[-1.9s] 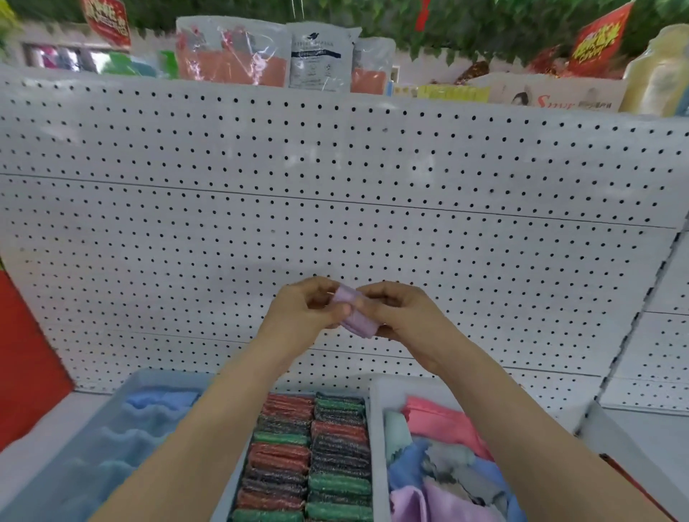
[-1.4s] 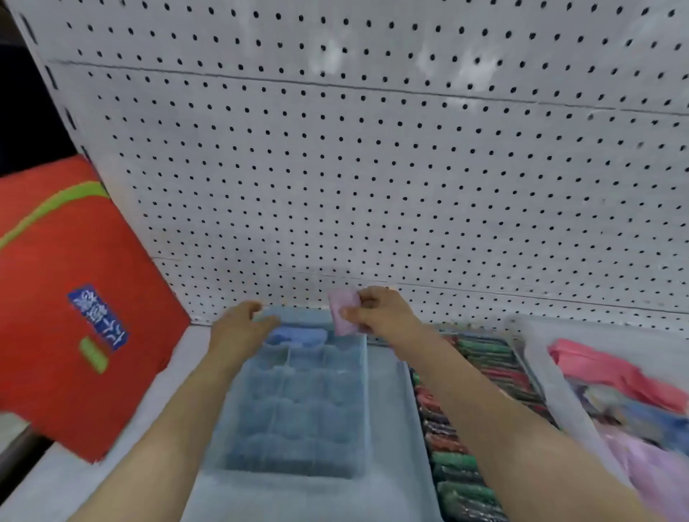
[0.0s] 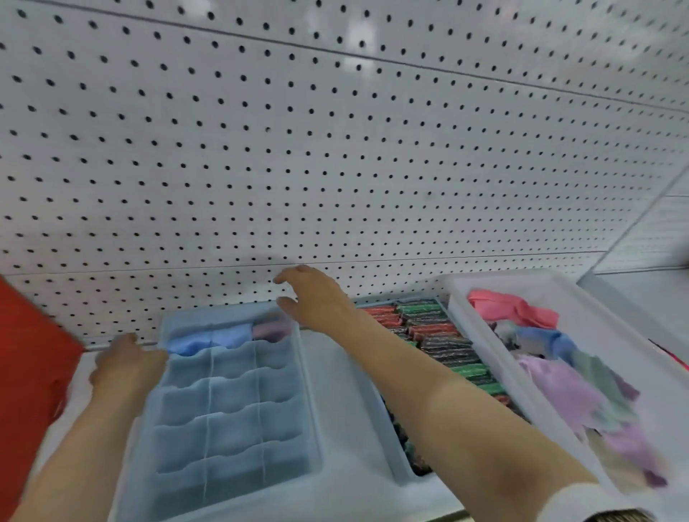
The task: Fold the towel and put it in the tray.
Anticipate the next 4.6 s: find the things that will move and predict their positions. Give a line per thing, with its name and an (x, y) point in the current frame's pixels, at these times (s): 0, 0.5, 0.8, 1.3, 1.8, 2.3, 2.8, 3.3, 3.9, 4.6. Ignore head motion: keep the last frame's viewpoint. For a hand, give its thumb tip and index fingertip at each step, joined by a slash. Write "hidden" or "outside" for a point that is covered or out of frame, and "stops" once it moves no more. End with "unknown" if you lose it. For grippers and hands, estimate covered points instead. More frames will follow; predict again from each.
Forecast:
bright pink towel: (512, 309) (512, 309) (532, 312) (574, 290) (647, 279) (645, 269) (677, 252) (632, 273) (634, 247) (648, 233)
left hand: (164, 362)/(140, 345) (507, 330)/(490, 299) (500, 353)/(505, 323) (570, 284)/(524, 259) (601, 213)/(605, 209) (604, 185)/(603, 182) (662, 197)/(658, 151) (627, 185)/(609, 186) (610, 189)/(576, 184) (622, 143)/(599, 165)
right hand: (282, 297)/(278, 277) (494, 282)/(492, 271) (489, 312)/(485, 293) (554, 263)/(552, 262) (630, 212)/(643, 201) (611, 196)/(626, 182) (643, 173)/(619, 173) (632, 178)/(610, 178) (627, 157)/(622, 165) (647, 158)/(637, 155)

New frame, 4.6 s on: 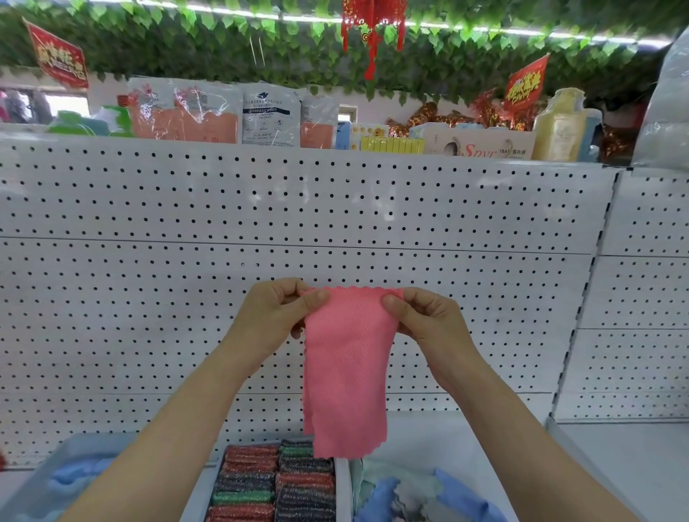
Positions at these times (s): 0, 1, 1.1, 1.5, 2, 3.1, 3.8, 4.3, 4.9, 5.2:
bright pink towel: (348, 371) (353, 362) (349, 363) (344, 407) (357, 386) (322, 348) (310, 344) (309, 352) (307, 367) (308, 381)
left hand: (327, 294)/(321, 311) (308, 282)/(311, 283) (311, 282)/(316, 283) (342, 301)/(346, 300) (346, 307)/(340, 298) (307, 268)/(304, 269) (305, 261)/(306, 259) (299, 262)/(296, 261) (310, 282)/(309, 282) (304, 289)/(303, 290)
right hand: (387, 302)/(381, 299) (394, 299)/(385, 287) (391, 297)/(378, 289) (347, 320)/(337, 314) (342, 316)/(353, 301) (326, 389)/(347, 369) (327, 390)/(330, 397) (315, 419)/(314, 400) (323, 394)/(327, 347) (307, 384)/(300, 375)

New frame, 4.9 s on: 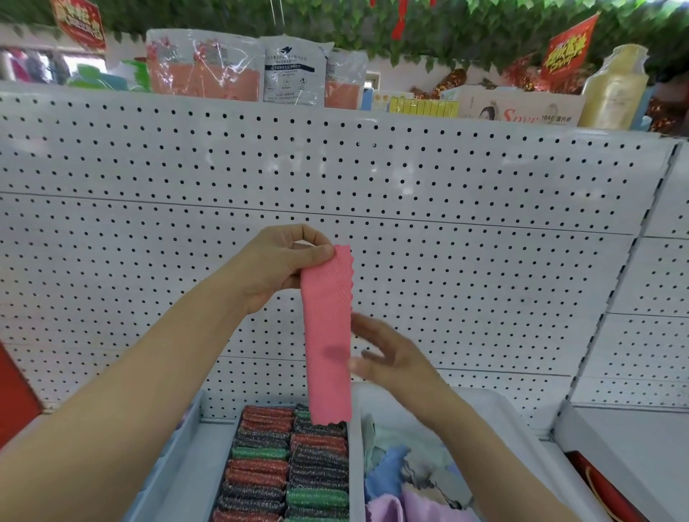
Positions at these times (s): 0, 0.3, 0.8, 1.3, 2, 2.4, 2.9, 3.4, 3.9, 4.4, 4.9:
bright pink towel: (327, 335) (328, 349) (336, 362) (353, 308) (323, 318) (298, 332) (320, 366) (328, 367) (202, 318) (74, 399) (78, 435)
left hand: (333, 250)/(332, 250) (327, 257)/(325, 258) (313, 294)/(319, 296) (321, 274)/(347, 301) (316, 297)/(302, 284) (298, 326)/(305, 306) (313, 352)/(317, 343) (315, 356)/(318, 343) (191, 305)/(210, 301) (64, 407)/(78, 378) (40, 461)/(54, 438)
right hand: (343, 362)/(347, 317) (327, 352)/(319, 343) (320, 336)/(312, 320) (353, 280)/(351, 268) (330, 328)/(336, 291) (305, 326)/(310, 317) (324, 339)/(329, 338) (330, 356)/(331, 338) (224, 322)/(220, 303) (79, 407)/(95, 396) (87, 441)/(94, 427)

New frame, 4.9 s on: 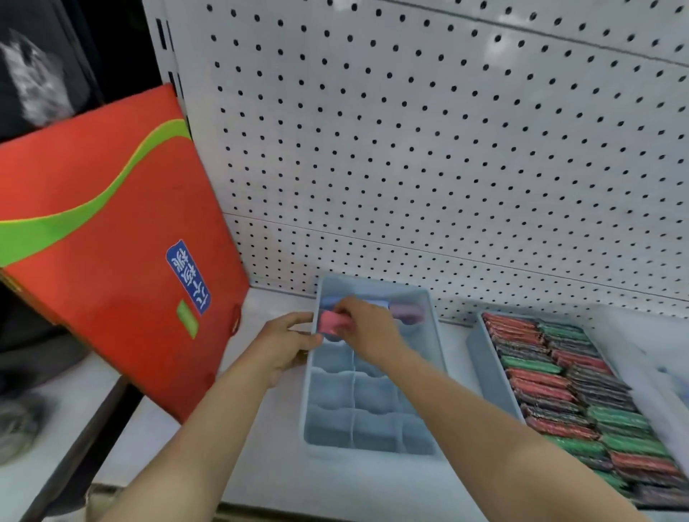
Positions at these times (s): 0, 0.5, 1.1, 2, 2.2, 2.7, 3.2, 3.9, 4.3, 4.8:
bright pink towel: (334, 322) (325, 324) (350, 330) stops
left hand: (318, 345)/(320, 323) (321, 338)/(326, 321) (664, 371)/(638, 329) outside outside outside outside outside outside outside
right hand: (338, 327)/(335, 314) (328, 325)/(325, 322) (655, 304)/(645, 296) outside outside outside outside outside outside outside

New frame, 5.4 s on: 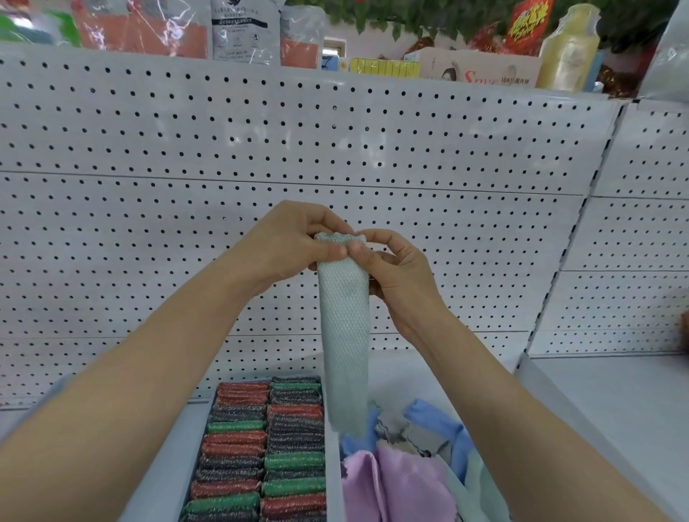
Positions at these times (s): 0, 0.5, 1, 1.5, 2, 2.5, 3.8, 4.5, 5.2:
pale green towel: (344, 332) (315, 302) (306, 332) (297, 342) (301, 291) (310, 293) (421, 314) (151, 291) (34, 411)
left hand: (346, 251)/(348, 238) (315, 233)/(315, 221) (308, 252)/(313, 240) (280, 278)/(286, 268) (306, 287)/(327, 297) (318, 294)/(323, 291) (369, 281)/(368, 271) (217, 282)/(220, 273) (19, 431)/(26, 413)
right hand: (351, 246)/(355, 241) (351, 414)/(347, 390) (310, 334)/(306, 328) (297, 348)/(292, 331) (312, 262)/(313, 250) (331, 268)/(336, 254) (382, 290)/(381, 268) (233, 274)/(230, 277) (86, 421)/(99, 405)

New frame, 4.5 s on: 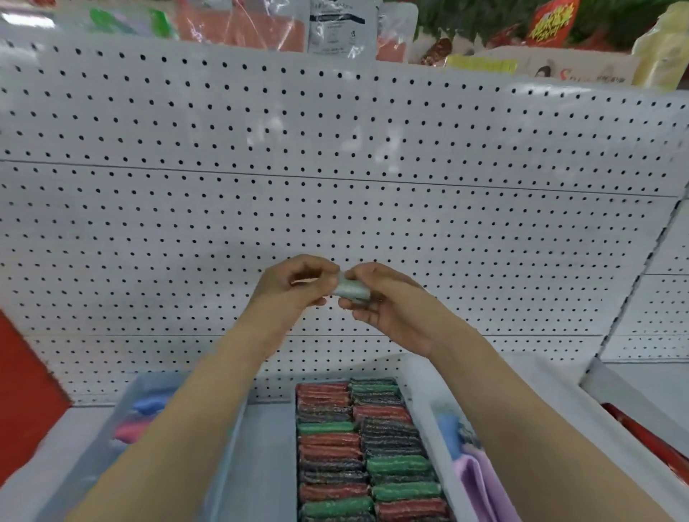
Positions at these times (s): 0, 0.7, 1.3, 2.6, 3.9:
pale green towel: (351, 288) (172, 411) (177, 428) stops
pinkish lilac towel: (481, 484) (481, 484) hidden (493, 452) (459, 288)
left hand: (333, 281)/(335, 272) (112, 429)/(113, 412) (96, 440)/(103, 417) (473, 419)/(440, 387) (429, 216)/(421, 220)
right hand: (354, 273)/(347, 276) (172, 420)/(181, 404) (175, 427)/(181, 424) (464, 394)/(473, 408) (466, 213)/(469, 219)

